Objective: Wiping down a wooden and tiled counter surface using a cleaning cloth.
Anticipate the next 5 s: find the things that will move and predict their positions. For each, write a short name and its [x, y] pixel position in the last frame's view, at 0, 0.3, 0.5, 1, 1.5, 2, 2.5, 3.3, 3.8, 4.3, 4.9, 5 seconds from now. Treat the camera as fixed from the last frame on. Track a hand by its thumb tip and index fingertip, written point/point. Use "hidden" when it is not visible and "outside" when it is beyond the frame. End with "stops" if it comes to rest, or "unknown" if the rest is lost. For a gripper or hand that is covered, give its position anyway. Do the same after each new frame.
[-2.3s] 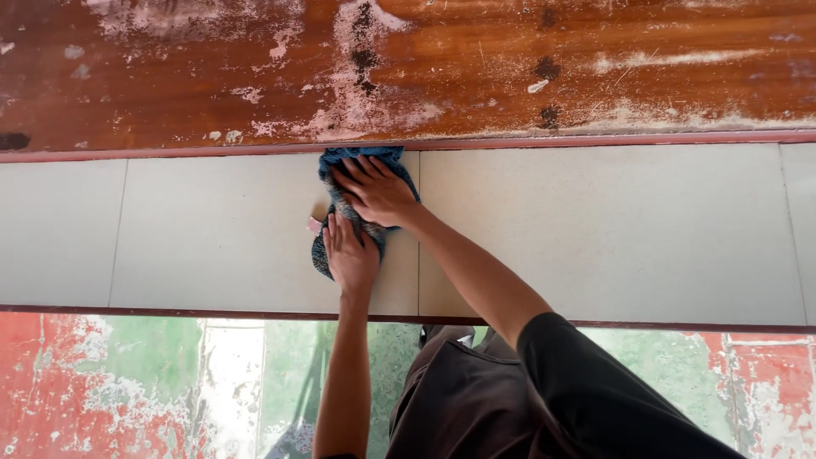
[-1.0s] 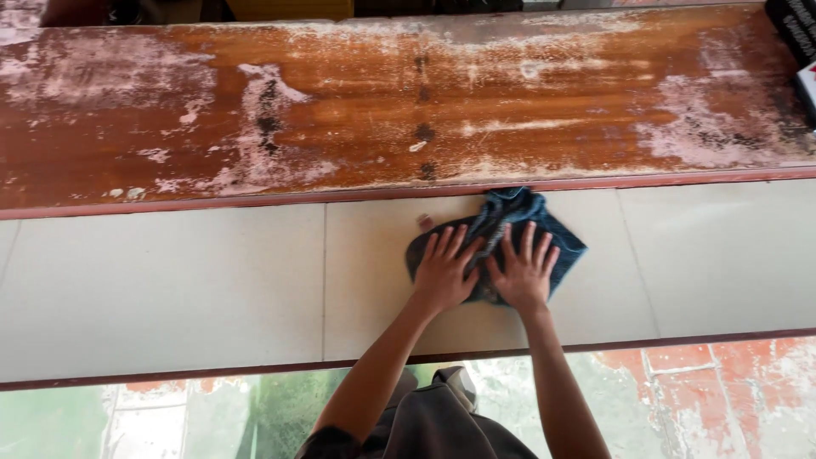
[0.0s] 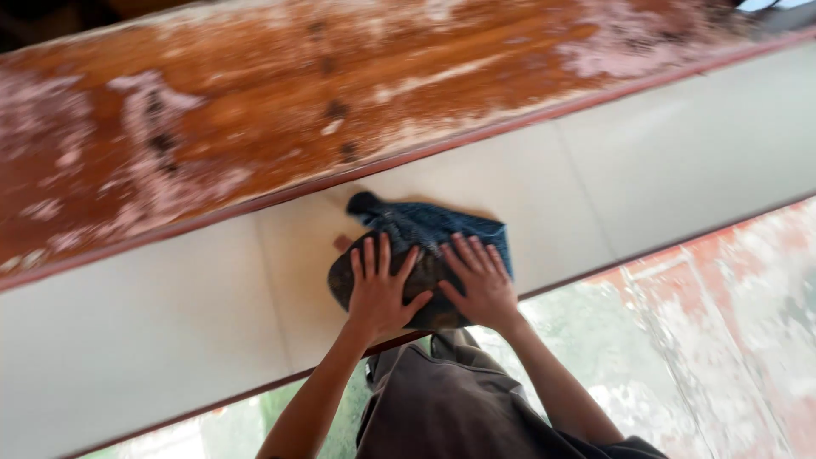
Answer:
dark blue cleaning cloth: [421, 259] [584, 199] [601, 189] [572, 186] [469, 250] [540, 218] [566, 151] [452, 178] [560, 153] [715, 89] [542, 154] [514, 175]
left hand: [430, 294]/[415, 246] [581, 229]/[583, 188] [597, 212]/[598, 179] [555, 221]/[559, 188] [454, 295]/[453, 256] [529, 245]/[525, 203] [565, 165]/[563, 134] [464, 173]/[431, 163] [587, 144]/[560, 129] [741, 104]/[750, 75] [520, 191]/[514, 160] [479, 212]/[469, 181]
right hand: [442, 284]/[447, 244] [594, 212]/[619, 185] [609, 195]/[638, 170] [575, 193]/[603, 166] [469, 264]/[481, 230] [560, 210]/[590, 184] [614, 107]/[629, 100] [475, 173]/[479, 142] [602, 129]/[592, 122] [750, 97]/[747, 90] [561, 184]/[566, 149] [558, 192]/[560, 162]

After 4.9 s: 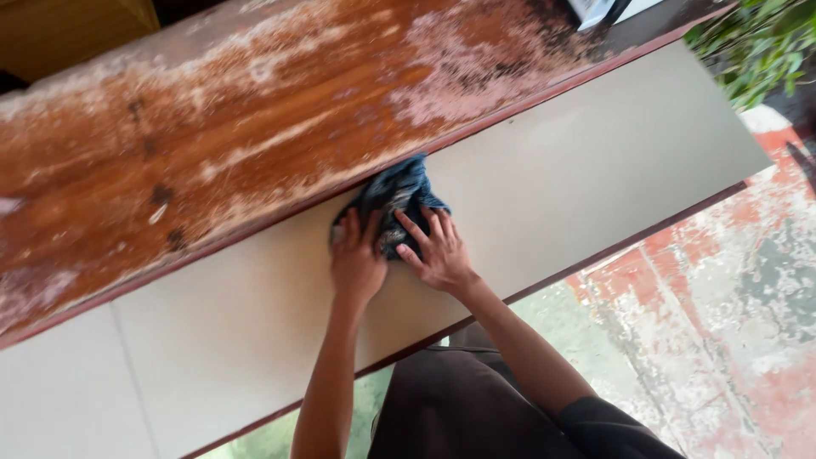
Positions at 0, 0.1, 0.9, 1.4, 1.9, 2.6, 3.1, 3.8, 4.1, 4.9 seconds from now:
dark blue cleaning cloth: [393, 210] [362, 235] [426, 233] [532, 162] [532, 149] [539, 166] [574, 137] [653, 95] [642, 106] [629, 193]
left hand: [381, 245]/[373, 214] [335, 272]/[323, 241] [435, 251]/[407, 207] [546, 173]/[529, 131] [539, 160]/[532, 131] [543, 200]/[534, 168] [581, 153]/[575, 120] [663, 106]/[666, 74] [649, 138]/[647, 95] [626, 243]/[634, 202]
right hand: [403, 245]/[408, 208] [402, 254]/[403, 222] [447, 230]/[459, 194] [556, 149]/[576, 120] [551, 130]/[567, 102] [552, 172]/[571, 149] [590, 136]/[600, 109] [668, 104]/[688, 77] [660, 131]/[674, 110] [633, 207]/[660, 184]

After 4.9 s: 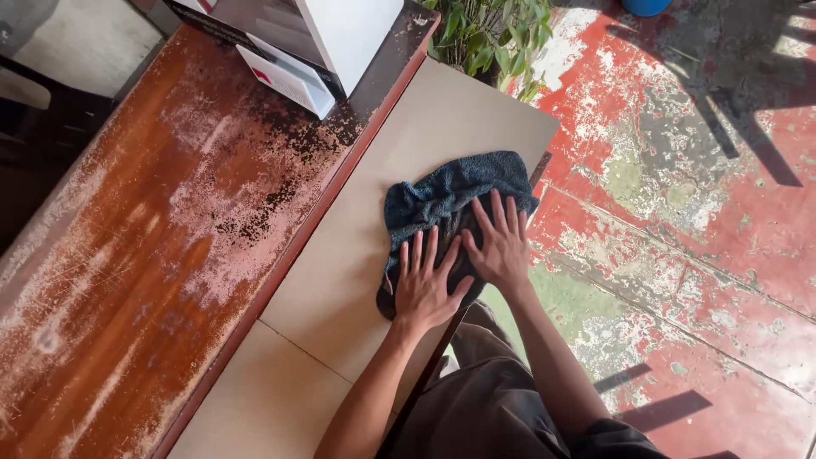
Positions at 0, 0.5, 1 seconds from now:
dark blue cleaning cloth: [451, 224] [486, 149] [437, 175]
left hand: [472, 278]/[457, 234] [495, 180]/[486, 139] [453, 229]/[425, 197]
right hand: [465, 232]/[476, 196] [496, 138]/[512, 104] [441, 189]/[448, 150]

